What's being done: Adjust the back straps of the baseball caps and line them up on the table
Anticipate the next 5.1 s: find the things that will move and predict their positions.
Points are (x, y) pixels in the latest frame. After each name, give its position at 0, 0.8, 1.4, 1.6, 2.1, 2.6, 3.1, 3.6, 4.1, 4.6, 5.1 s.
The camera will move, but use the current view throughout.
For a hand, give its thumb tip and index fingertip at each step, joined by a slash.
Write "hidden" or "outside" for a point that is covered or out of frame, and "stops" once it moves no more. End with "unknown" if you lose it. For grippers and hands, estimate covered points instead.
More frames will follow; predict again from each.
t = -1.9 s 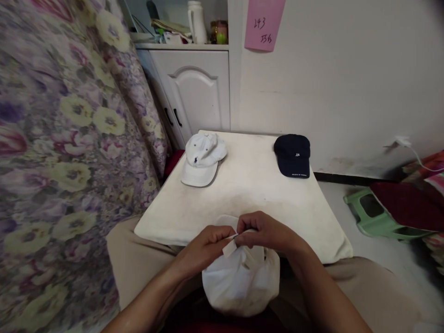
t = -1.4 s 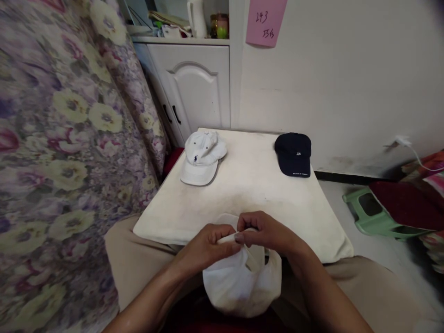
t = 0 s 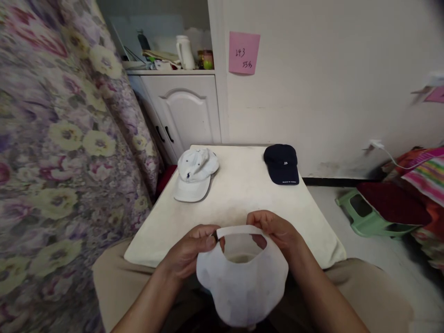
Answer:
white CK baseball cap: (243, 279) (249, 275) (248, 271) (248, 267) (247, 259) (244, 235) (241, 222) (240, 224) stops
left hand: (217, 242)/(222, 247) (233, 232)/(231, 251) (233, 232)/(230, 243) (227, 231)/(229, 234) (219, 218)/(231, 212) (218, 202)/(227, 186) (217, 192)/(231, 188) (221, 194)/(229, 191) (221, 200)/(224, 197) (222, 201)/(225, 197) (220, 205)/(229, 205)
right hand: (261, 228)/(251, 233) (261, 222)/(267, 231) (260, 217)/(265, 229) (261, 213)/(263, 226) (276, 221)/(260, 212) (273, 200)/(264, 197) (269, 193)/(261, 192) (261, 197)/(254, 197) (259, 199)/(254, 199) stops

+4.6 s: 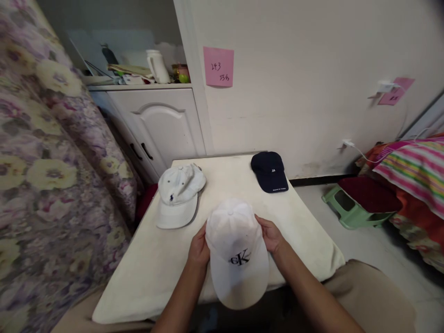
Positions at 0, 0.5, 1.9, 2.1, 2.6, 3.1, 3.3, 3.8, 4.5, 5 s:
white CK baseball cap: (237, 253) (238, 251) (231, 259) (234, 233) (228, 167) (231, 170) stops
left hand: (213, 223)/(216, 217) (211, 229)/(221, 227) (207, 233)/(215, 224) (206, 228)/(215, 222) (210, 227)/(215, 227) (211, 229)/(215, 228) (212, 229)/(215, 228) (212, 228)/(215, 227) (186, 241)/(187, 236) (170, 241)/(169, 234)
right hand: (253, 217)/(246, 220) (254, 215)/(247, 218) (261, 290)/(254, 269) (260, 257)/(255, 242) (240, 173)/(238, 172) (245, 178)/(244, 178) (246, 179)/(245, 180) (245, 193)/(246, 192) (246, 227)/(245, 226) (246, 228)/(244, 228)

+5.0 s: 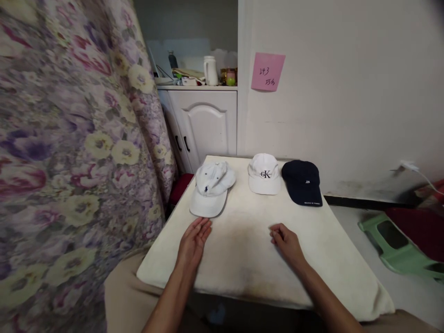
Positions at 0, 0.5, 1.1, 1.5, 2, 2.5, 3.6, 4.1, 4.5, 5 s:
pale blue baseball cap: (211, 188) (211, 188) (211, 188) (211, 188) (213, 180) (226, 163) (276, 225) (271, 254) (269, 256) (278, 232)
left hand: (202, 225)/(202, 218) (201, 224)/(202, 218) (201, 224)/(202, 218) (200, 219)/(201, 214) (197, 195)/(200, 186) (215, 182)/(214, 171) (249, 223)/(252, 213) (242, 224)/(245, 218) (240, 228)/(244, 221) (246, 195)/(246, 202)
right hand: (273, 232)/(271, 231) (273, 231)/(271, 231) (274, 231)/(270, 231) (274, 231)/(271, 230) (273, 231)/(271, 231) (273, 228)/(271, 228) (312, 219)/(305, 204) (328, 258)/(301, 243) (319, 241)/(300, 229) (327, 233)/(319, 229)

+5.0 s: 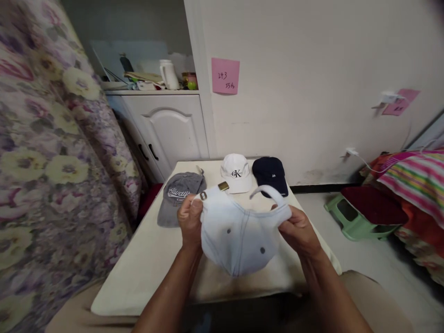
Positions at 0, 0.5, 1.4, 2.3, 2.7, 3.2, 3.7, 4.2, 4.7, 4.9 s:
pale blue baseball cap: (238, 230) (241, 280) (251, 275) (247, 280) (250, 282) (248, 286) stops
left hand: (201, 201)/(205, 208) (215, 272)/(216, 277) (236, 260)/(241, 264) (227, 262)/(228, 269) (229, 266)/(233, 271) (226, 272)/(231, 274) (227, 274)/(233, 275) (229, 274)/(235, 275) stops
right hand: (275, 223)/(271, 220) (259, 271)/(256, 266) (273, 240)/(267, 240) (254, 233)/(253, 238) (242, 250)/(243, 257) (237, 265)/(236, 268) stops

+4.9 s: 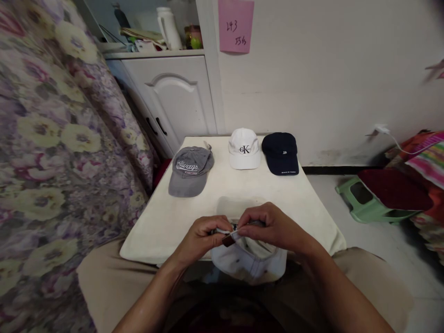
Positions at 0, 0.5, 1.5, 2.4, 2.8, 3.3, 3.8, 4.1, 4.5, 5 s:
left hand: (231, 237)/(232, 240) (234, 237)/(231, 241) (236, 236)/(232, 242) (232, 231)/(231, 239) (235, 231)/(232, 240) (235, 232)/(230, 241) (234, 226)/(233, 241) (232, 226)/(235, 239) (231, 233)/(228, 241) (237, 235)/(230, 247)
right hand: (238, 234)/(239, 235) (240, 235)/(239, 237) (238, 236)/(238, 237) (238, 230)/(239, 231) (239, 232)/(240, 234) (241, 235)/(241, 237) (242, 235)/(245, 236) (243, 230)/(245, 232) (247, 233)/(246, 235) (244, 237)/(244, 237)

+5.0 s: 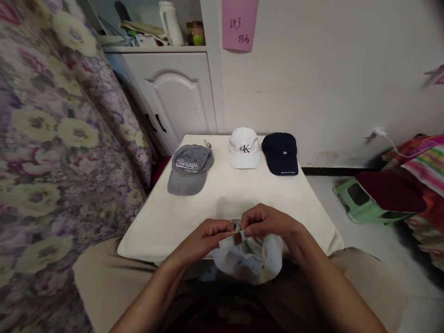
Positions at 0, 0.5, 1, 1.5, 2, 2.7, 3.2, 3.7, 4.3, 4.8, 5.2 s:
left hand: (237, 234)/(231, 246) (237, 232)/(231, 242) (232, 225)/(224, 242) (234, 237)/(229, 242) (240, 237)/(228, 247) (243, 238)/(233, 247) (231, 220)/(237, 244) (236, 228)/(238, 244) (238, 235)/(235, 240) (241, 233)/(235, 243) (242, 233)/(235, 243)

